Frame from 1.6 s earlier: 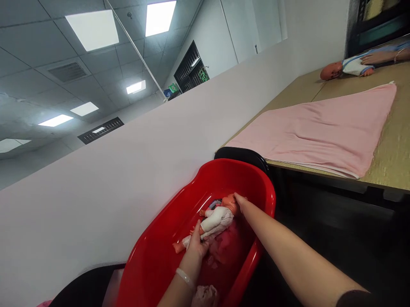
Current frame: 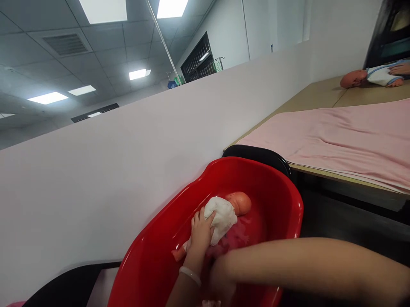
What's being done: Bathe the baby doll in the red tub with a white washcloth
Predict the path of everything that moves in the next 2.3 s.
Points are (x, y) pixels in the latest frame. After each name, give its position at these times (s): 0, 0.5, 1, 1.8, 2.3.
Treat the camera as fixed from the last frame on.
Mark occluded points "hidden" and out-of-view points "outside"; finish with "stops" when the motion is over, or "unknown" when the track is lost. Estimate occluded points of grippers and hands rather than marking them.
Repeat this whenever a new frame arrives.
white washcloth: (210, 304) hidden hidden (241, 191) (244, 195)

